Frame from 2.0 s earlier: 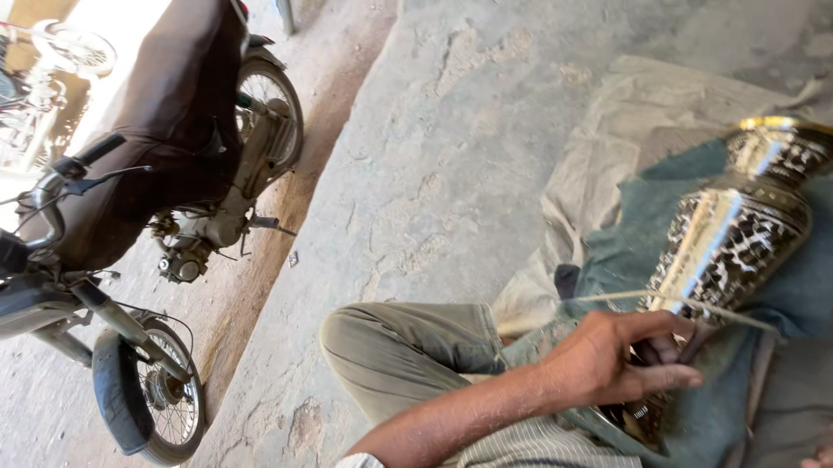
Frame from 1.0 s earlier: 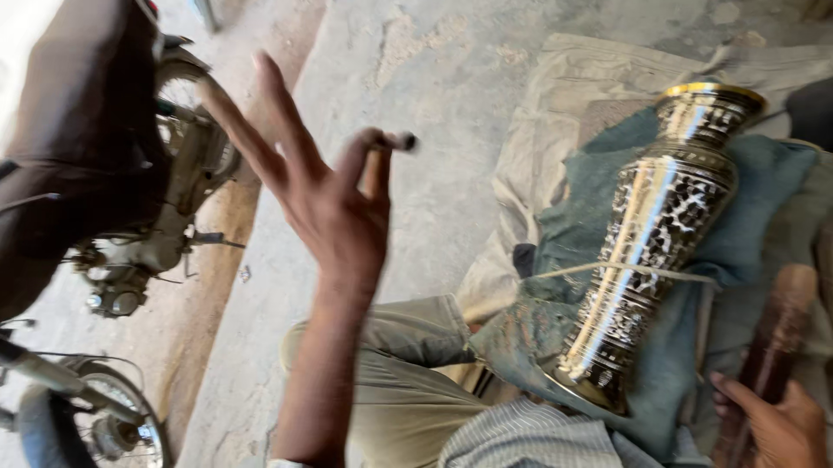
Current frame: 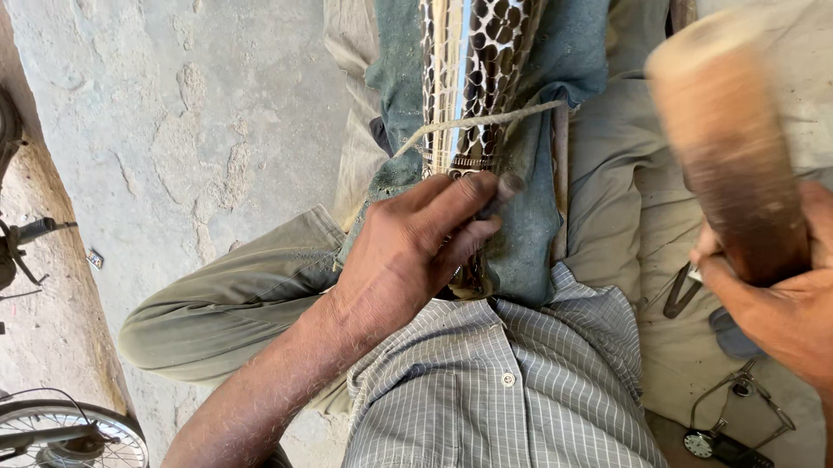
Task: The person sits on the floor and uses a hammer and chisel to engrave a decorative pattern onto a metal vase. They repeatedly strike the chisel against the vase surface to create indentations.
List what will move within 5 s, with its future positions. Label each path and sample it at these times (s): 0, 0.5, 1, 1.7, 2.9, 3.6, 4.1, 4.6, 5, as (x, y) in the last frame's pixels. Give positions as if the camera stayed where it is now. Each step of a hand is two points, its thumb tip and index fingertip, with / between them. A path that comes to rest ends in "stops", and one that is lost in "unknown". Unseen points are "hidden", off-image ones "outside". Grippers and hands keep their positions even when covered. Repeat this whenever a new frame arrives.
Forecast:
metal chisel: (495, 199) (506, 193) (510, 196) (509, 201) (422, 215) (441, 271) (298, 194) (118, 97) outside
dark wooden mallet stick: (731, 162) (706, 154) (653, 201) (672, 185) (700, 218) hidden hidden hidden hidden
small bunch of keys: (742, 386) (742, 386) (742, 386) (742, 386) hidden (760, 389) (585, 265) (257, 34) outside
left hand: (495, 231)/(500, 180) (501, 229)/(506, 172) (502, 230)/(511, 173) (501, 233)/(520, 179) (414, 253)/(423, 224) (496, 290)/(496, 255) (519, 284)/(540, 265) (142, 65)/(151, 13) outside
right hand: (706, 255)/(718, 232) (710, 240)/(714, 193) (704, 248)/(701, 203) (686, 246)/(695, 212) (668, 291)/(686, 263) (751, 389)/(773, 394) (687, 252)/(698, 232) (191, 82)/(90, 11) (480, 146)/(476, 95)

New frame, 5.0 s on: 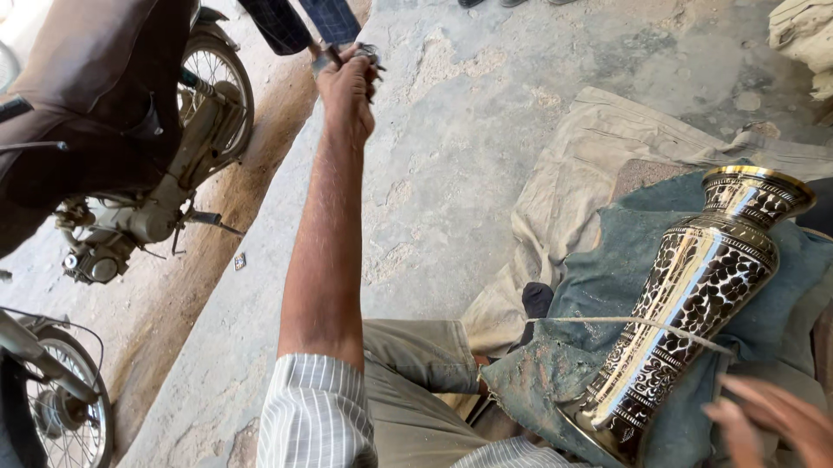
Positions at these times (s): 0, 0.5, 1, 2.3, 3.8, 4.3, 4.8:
metal chisel: (333, 57) (349, 140) (360, 198) (688, 399) (713, 421) stops
small bunch of keys: (368, 61) (383, 130) (393, 178) stops
left hand: (371, 49)/(364, 33) (306, 105)/(299, 93) (367, 202)/(373, 188) (677, 432)/(691, 387) (694, 445)/(719, 405) (691, 446)/(719, 407) (686, 446)/(717, 410)
right hand: (694, 373)/(710, 336) (723, 440)/(738, 417) outside outside outside outside outside

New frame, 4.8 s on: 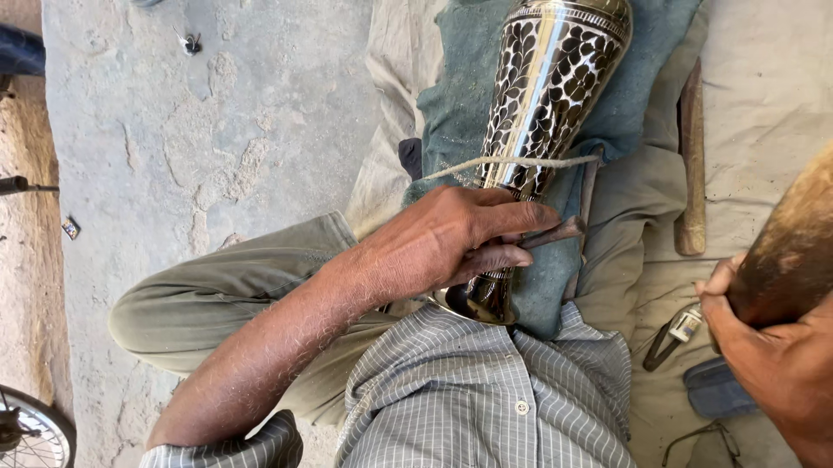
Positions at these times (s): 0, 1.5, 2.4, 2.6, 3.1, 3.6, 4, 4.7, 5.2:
metal chisel: (547, 235) (420, 242) (510, 214) (500, 225) (510, 220) (509, 225) (514, 224) (519, 228) (559, 233)
dark wooden mallet stick: (794, 247) (659, 257) (713, 183) (665, 221) (679, 209) (775, 175) (716, 211) (822, 209) (715, 274)
left hand: (528, 267)/(556, 218) (466, 254)/(462, 227) (503, 257)/(517, 203) (505, 257)/(510, 213) (500, 261)/(519, 208) (499, 260)/(524, 209) (499, 260)/(527, 212) (502, 259)/(533, 214) (548, 262)/(566, 216)
right hand: (708, 296)/(731, 275) (629, 274)/(642, 250) (779, 253)/(773, 197) (764, 251)/(734, 202) (748, 272)/(750, 200) (743, 280)/(745, 217) (734, 270)/(736, 245) (769, 269)/(774, 244) (626, 248)/(665, 233)

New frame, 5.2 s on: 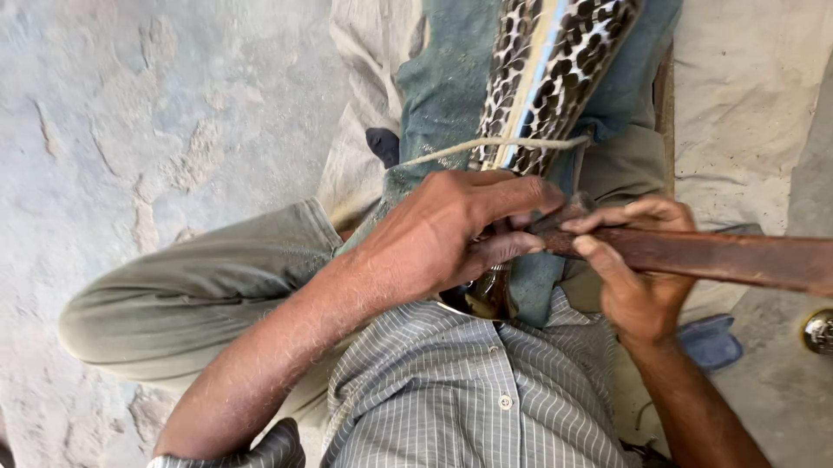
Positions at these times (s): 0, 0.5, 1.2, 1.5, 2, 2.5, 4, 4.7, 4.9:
metal chisel: (553, 218) (580, 226) (591, 224) (564, 220) hidden hidden (549, 211) (579, 232) (576, 228)
dark wooden mallet stick: (703, 255) (676, 230) (765, 289) outside (633, 251) (585, 259) (605, 245) (747, 228) (714, 224)
left hand: (543, 250)/(561, 199) (555, 247)/(595, 207) (561, 236)/(601, 200) (531, 245)/(572, 203) (476, 273)/(492, 259) (534, 341)/(558, 330) (563, 245)/(566, 205) (566, 266)/(584, 216) (562, 261)/(582, 211)
right hand: (613, 231)/(655, 214) (703, 282)/(714, 254) (692, 285)/(728, 273) (724, 262)/(779, 248) (605, 299)/(631, 265) (780, 240)/outside (608, 296)/(635, 224) (709, 293)/(727, 266) (720, 292)/(733, 247)

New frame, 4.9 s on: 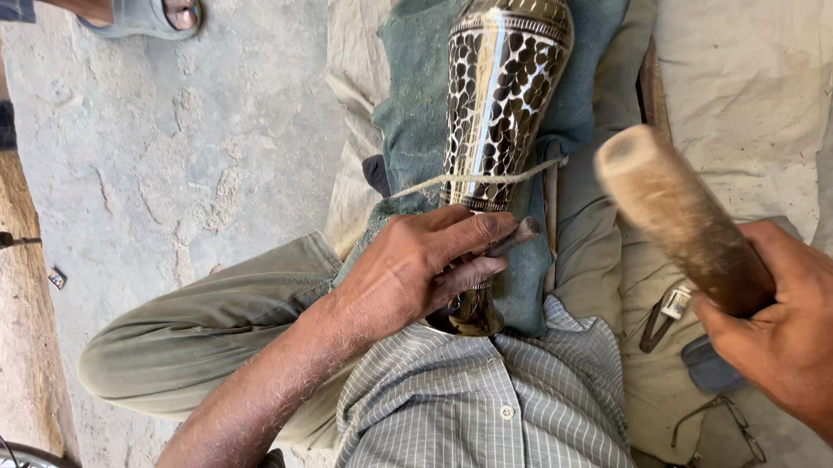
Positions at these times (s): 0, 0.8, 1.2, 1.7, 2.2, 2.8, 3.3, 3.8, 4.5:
metal chisel: (510, 239) (510, 245) (511, 247) (514, 252) (517, 250) (536, 250) (521, 252) (511, 245) (383, 248)
dark wooden mallet stick: (690, 221) (677, 239) (645, 258) (676, 256) (691, 254) (772, 298) (773, 297) (806, 261) (579, 252)
left hand: (499, 271)/(516, 223) (499, 279)/(521, 226) (498, 279)/(520, 229) (497, 283)/(526, 237) (498, 282)/(531, 233) (518, 276)/(563, 230) (503, 279)/(546, 240) (494, 275)/(528, 235) (426, 249)/(399, 230)
right hand: (694, 290)/(701, 244) (694, 302)/(713, 258) (692, 295)/(708, 255) (700, 299)/(716, 273) (706, 302)/(723, 282) (692, 303)/(712, 287) (699, 290)/(719, 283) (729, 304)/(734, 283) (486, 311)/(477, 243)

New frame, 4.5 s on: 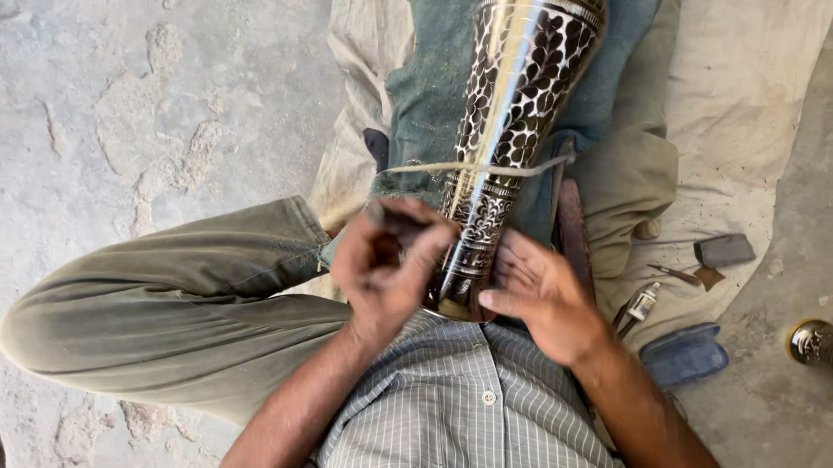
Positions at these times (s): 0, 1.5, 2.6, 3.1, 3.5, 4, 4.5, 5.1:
metal chisel: (394, 222) (524, 219) (529, 228) (531, 230) (531, 231) (502, 220) (496, 213) (505, 215)
dark wooden mallet stick: (575, 247) (668, 215) (668, 233) (737, 226) (690, 237) (745, 242) (779, 162) (637, 217)
left hand: (438, 227)/(412, 206) (513, 258)/(521, 207) (517, 256)/(532, 211) (515, 257)/(538, 214) (515, 261)/(540, 215) (503, 253)/(519, 208) (494, 250)/(502, 197) (496, 253)/(511, 201)
right hand: (481, 295)/(476, 229) (673, 296)/(677, 268) (654, 287)/(672, 253) (652, 287)/(668, 266) (653, 290)/(673, 269) (662, 291)/(675, 270) (676, 251)/(685, 214) (683, 265)/(693, 232)

